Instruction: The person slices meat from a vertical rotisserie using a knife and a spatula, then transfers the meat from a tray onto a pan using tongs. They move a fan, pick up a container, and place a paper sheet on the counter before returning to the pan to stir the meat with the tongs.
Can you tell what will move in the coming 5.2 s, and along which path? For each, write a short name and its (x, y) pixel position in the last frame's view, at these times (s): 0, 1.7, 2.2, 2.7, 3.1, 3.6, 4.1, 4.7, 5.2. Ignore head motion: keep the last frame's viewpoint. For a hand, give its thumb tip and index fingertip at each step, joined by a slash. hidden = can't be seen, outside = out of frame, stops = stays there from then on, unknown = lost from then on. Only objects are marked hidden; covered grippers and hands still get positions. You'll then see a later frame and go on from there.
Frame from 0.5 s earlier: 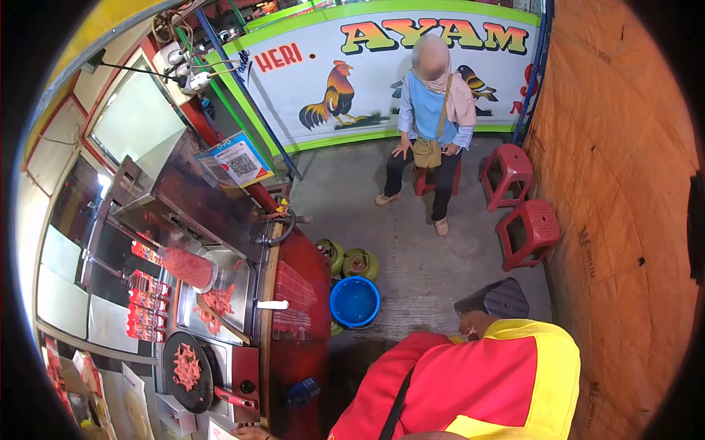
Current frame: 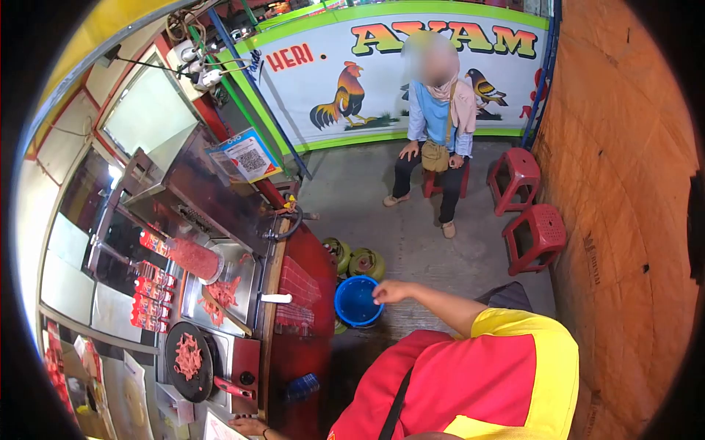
left hand: (227, 417)/(233, 413) (349, 419)/(350, 418) (323, 426)/(329, 426) (263, 414)/(292, 384) (312, 416)/(331, 410) (263, 427)/(296, 406) (336, 421)/(341, 418) (307, 437)/(329, 426) (354, 419)/(349, 419)
right hand: (375, 302)/(374, 297) (361, 398)/(368, 395) (390, 366)/(391, 363) (296, 400)/(268, 374) (334, 422)/(280, 370) outside/(252, 429) outside/(296, 410) outside/(368, 425) (361, 409)/(352, 378)

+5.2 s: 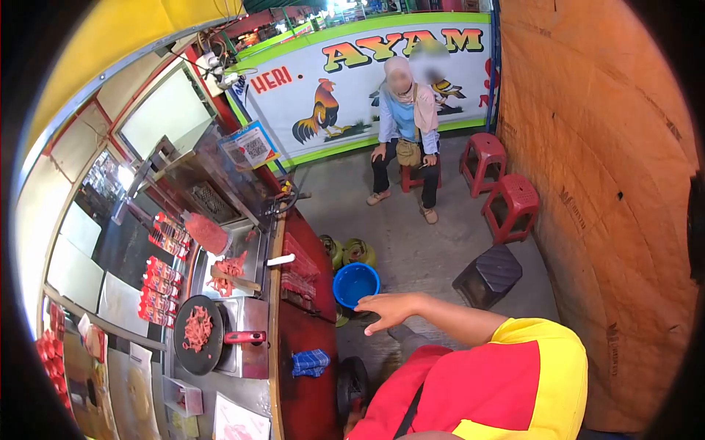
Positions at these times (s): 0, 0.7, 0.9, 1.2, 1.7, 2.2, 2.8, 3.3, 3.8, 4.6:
left hand: (367, 390)/(363, 393) (340, 332)/(339, 330) (308, 282)/(292, 270) (303, 358)/(309, 360) (349, 360)/(356, 362) (314, 367)/(322, 356) (371, 419)/(373, 427) (344, 396)/(350, 403) (351, 375)/(353, 382) outside/(204, 437)
right hand: (369, 332)/(356, 307) (334, 280)/(319, 269) (310, 268)/(291, 265) (337, 202)/(336, 199) (360, 306)/(368, 304) (342, 326)/(333, 313) (448, 339)/(451, 337) (425, 327)/(432, 324) (397, 309)/(405, 307) (333, 249)/(337, 255)

